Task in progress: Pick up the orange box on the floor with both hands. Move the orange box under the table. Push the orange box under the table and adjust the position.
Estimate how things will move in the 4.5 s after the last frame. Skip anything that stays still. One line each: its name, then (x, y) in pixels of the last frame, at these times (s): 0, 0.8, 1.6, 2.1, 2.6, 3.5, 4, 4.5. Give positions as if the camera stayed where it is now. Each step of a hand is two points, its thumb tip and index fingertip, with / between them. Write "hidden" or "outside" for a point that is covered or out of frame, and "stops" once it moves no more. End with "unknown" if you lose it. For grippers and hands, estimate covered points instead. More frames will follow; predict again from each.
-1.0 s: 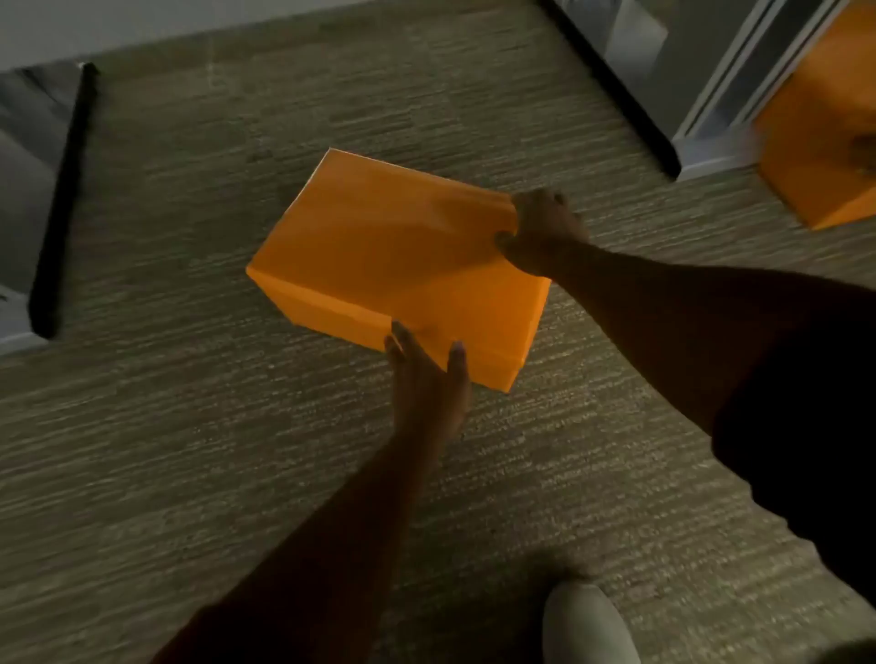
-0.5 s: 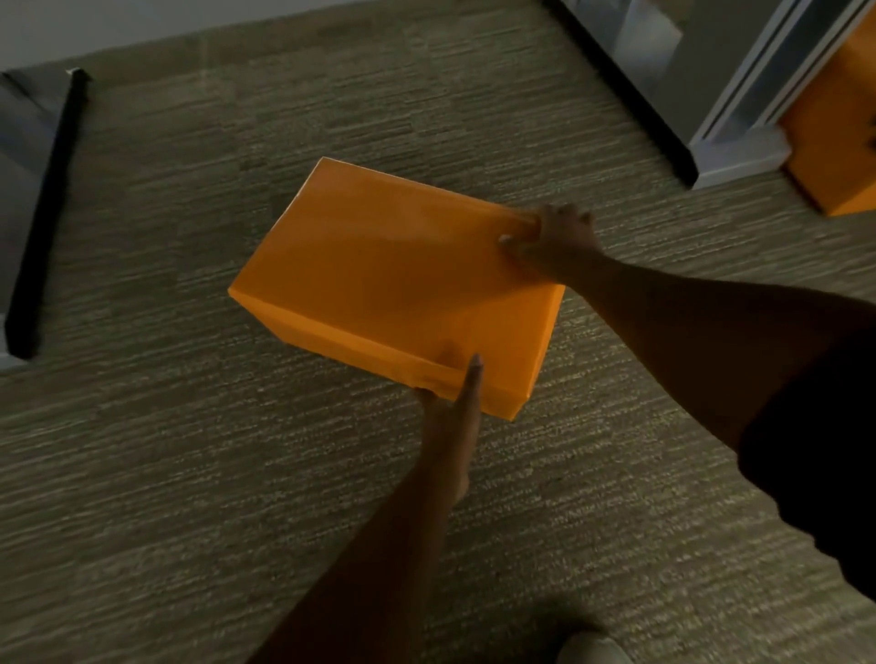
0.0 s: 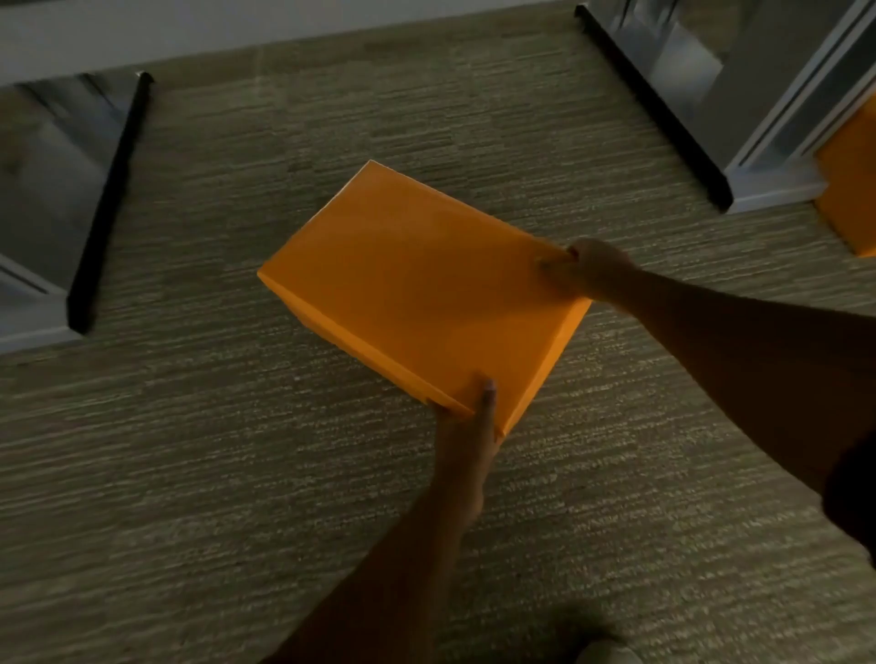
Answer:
orange box: (424, 292) (189, 315) (172, 355) (115, 380) (64, 450) (135, 373) (149, 359) (143, 351)
left hand: (492, 376)/(445, 377) (184, 413)/(175, 407) unknown
right hand: (536, 262)/(558, 277) (322, 307)/(336, 322) (281, 364)/(300, 365) (208, 424)/(211, 381) (70, 527)/(82, 435) (168, 396)/(211, 329) (253, 367)/(291, 335) (251, 361)/(269, 341)

